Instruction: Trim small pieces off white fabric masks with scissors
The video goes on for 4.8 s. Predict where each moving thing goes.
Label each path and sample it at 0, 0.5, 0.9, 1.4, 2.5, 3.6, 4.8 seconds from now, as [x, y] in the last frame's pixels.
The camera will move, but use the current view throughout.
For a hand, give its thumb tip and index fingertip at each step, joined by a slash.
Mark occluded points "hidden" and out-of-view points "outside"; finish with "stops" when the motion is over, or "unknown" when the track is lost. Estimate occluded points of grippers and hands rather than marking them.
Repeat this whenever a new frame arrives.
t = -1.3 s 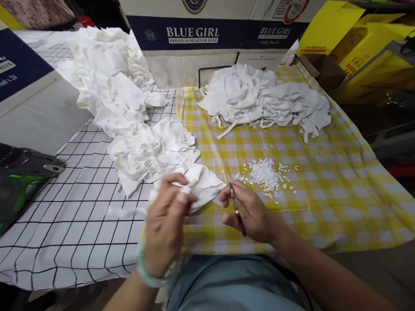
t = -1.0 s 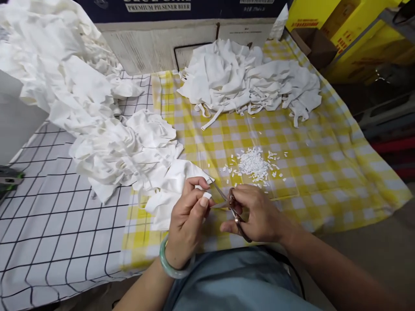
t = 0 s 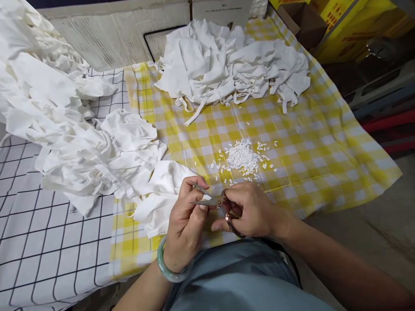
metal scissors with copper handles: [220, 203] [235, 198] [264, 192] [203, 187] [152, 175] [192, 207] [245, 189]
white fabric mask: [163, 194] [170, 196] [177, 196] [180, 197] [166, 220] [177, 202] [186, 211]
left hand: [203, 200]/[214, 211] [225, 193]/[232, 205] [232, 199]/[240, 213] [150, 201]/[154, 196] [123, 209]/[139, 218] [161, 213]/[173, 220] [172, 209]/[172, 220]
right hand: [210, 225]/[234, 214] [226, 212]/[246, 213] [236, 211]/[239, 202] [185, 208]/[197, 190] [125, 214]/[146, 191] [187, 229]/[205, 219] [228, 204]/[243, 197]

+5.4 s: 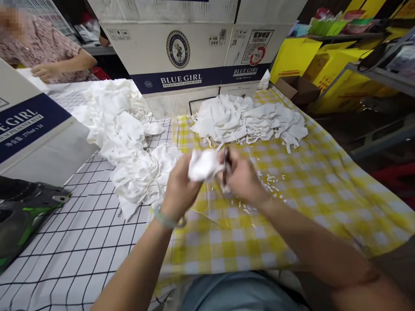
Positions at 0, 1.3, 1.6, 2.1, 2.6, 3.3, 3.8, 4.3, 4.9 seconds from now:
metal scissors with copper handles: [226, 167] [187, 191] [190, 194] [214, 201] [192, 215] [203, 191] [215, 184] [206, 217] [236, 218]
white fabric mask: [204, 165] [227, 112] stops
white fabric mask: hidden [157, 178] [157, 178] [153, 197] [156, 214] [171, 216] [182, 210] [179, 214] [186, 213]
left hand: [208, 169]/[205, 163] [178, 201]/[182, 197] [175, 199]/[179, 196] [179, 223]/[190, 219] [189, 249]/[210, 244] [199, 259]/[223, 253] [195, 248]/[208, 257] [172, 208]/[186, 214] [221, 208]/[229, 221]
right hand: [215, 169]/[216, 161] [190, 197]/[189, 189] [190, 204]/[191, 198] [197, 230]/[209, 216] [179, 227]/[184, 217] [187, 215]/[194, 205] [200, 194]/[213, 183] [191, 231]/[204, 222] [226, 238]/[244, 227]

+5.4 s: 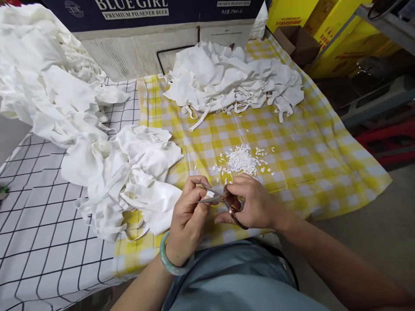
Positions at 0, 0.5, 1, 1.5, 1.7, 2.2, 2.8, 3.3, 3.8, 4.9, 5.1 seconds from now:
metal scissors with copper handles: [224, 198] [228, 197] [265, 190] [264, 199] [225, 194] [187, 170] [200, 200] [206, 201] [210, 199] [216, 124] outside
white fabric mask: [159, 204] [161, 204] [176, 204] [197, 208] [187, 204] [181, 202] [182, 212] [189, 214] [188, 210] [186, 140] outside
left hand: [207, 195]/[214, 210] [214, 193]/[223, 205] [244, 187]/[249, 200] [155, 184]/[167, 172] [156, 175]/[168, 172] [151, 208]/[164, 219] [171, 197]/[186, 206] [182, 201]/[195, 210] [191, 198]/[203, 208] [172, 138]/[173, 133] [185, 64]/[184, 42]
right hand: [214, 217]/[236, 207] [219, 211]/[243, 207] [244, 201]/[252, 201] [229, 212]/[239, 209] [204, 216]/[215, 193] [170, 180]/[183, 171] [186, 226]/[208, 204] [194, 224]/[220, 210] [201, 218]/[225, 209] [185, 132]/[198, 122] outside

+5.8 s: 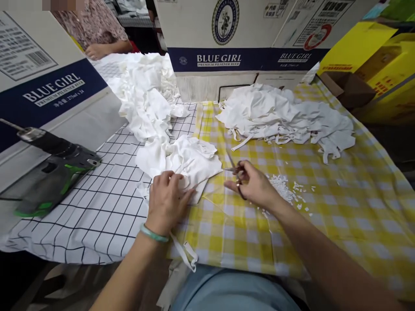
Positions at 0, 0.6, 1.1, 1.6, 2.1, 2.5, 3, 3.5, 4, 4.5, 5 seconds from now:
metal scissors with copper handles: [236, 171] [211, 180] [184, 148] [224, 227] [242, 212] [239, 196] [212, 183] [212, 181] [221, 193] [245, 195] [223, 203]
white fabric mask: [188, 168] [184, 176] [178, 175] [189, 206] [205, 216] [205, 215] [180, 196] [190, 211] [194, 213] [199, 208] [203, 205]
left hand: [190, 184]/[185, 178] [181, 178]/[185, 187] [139, 150]/[147, 157] [154, 187]/[156, 190] [213, 204]/[214, 213] [180, 207]/[184, 212] [136, 192]/[138, 200] [169, 208]/[170, 213] [192, 208]/[193, 217] [202, 198]/[212, 202] [209, 199]/[225, 210]
right hand: [226, 183]/[235, 173] [198, 194]/[212, 185] [173, 157]/[180, 145] [212, 228]/[216, 218] [223, 222]/[235, 207] [219, 205]/[225, 194] [194, 195]/[202, 183] [193, 202]/[198, 190] [204, 203]/[210, 197] [214, 213]/[227, 204] [209, 219]/[217, 206]

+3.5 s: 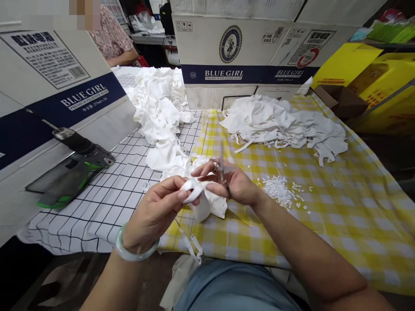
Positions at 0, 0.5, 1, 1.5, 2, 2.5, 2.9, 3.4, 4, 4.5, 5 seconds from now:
metal scissors with copper handles: [222, 171] [228, 182] [249, 185] [229, 194] [245, 208] [246, 209] [247, 209] [271, 216] [277, 205] [224, 199] [250, 212]
white fabric mask: [204, 194] [206, 198] [209, 196] [213, 194] [211, 192] [212, 191] [213, 190] [228, 197] [226, 203] [217, 214] [226, 226]
left hand: [188, 189]/[189, 195] [205, 192]/[205, 201] [213, 186]/[220, 191] [218, 187]/[232, 196] [234, 194]/[240, 209] [238, 199]/[244, 212] [240, 200]/[247, 212] [269, 203]/[274, 218] [253, 228]/[251, 230] [202, 204]/[197, 204] [208, 194]/[215, 193]
right hand: [207, 187]/[210, 179] [214, 191]/[219, 186] [222, 200]/[233, 194] [218, 205]/[224, 198] [236, 224]/[253, 217] [238, 223]/[256, 220] [239, 223]/[259, 221] [263, 223]/[282, 235] [262, 210]/[265, 210] [224, 206]/[230, 203] [240, 215]/[246, 212]

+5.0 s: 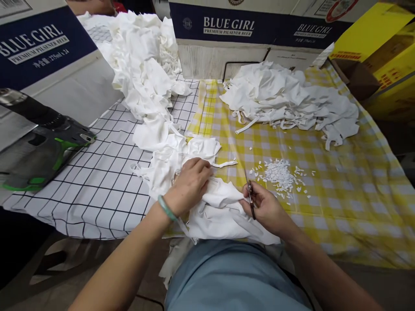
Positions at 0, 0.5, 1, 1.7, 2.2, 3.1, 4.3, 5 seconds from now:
metal scissors with copper handles: [250, 197] [243, 164] [248, 157] [245, 183] [242, 196] [241, 195] [263, 215] [351, 79]
white fabric mask: [224, 212] [227, 201] [230, 198] [226, 205] [237, 207] [238, 207] [225, 206] [287, 73]
left hand: [205, 177]/[212, 176] [208, 189]/[205, 200] [227, 192]/[230, 199] [214, 170]/[224, 182] [229, 184]/[233, 199] [234, 187]/[240, 199] [215, 219]/[215, 195] [267, 125]/[259, 105]
right hand: [239, 199]/[246, 196] [226, 172]/[232, 168] [229, 169]/[236, 163] [226, 189]/[232, 183] [230, 218]/[252, 207] [231, 213]/[252, 208] [251, 231]/[255, 201] [320, 79]/[328, 82]

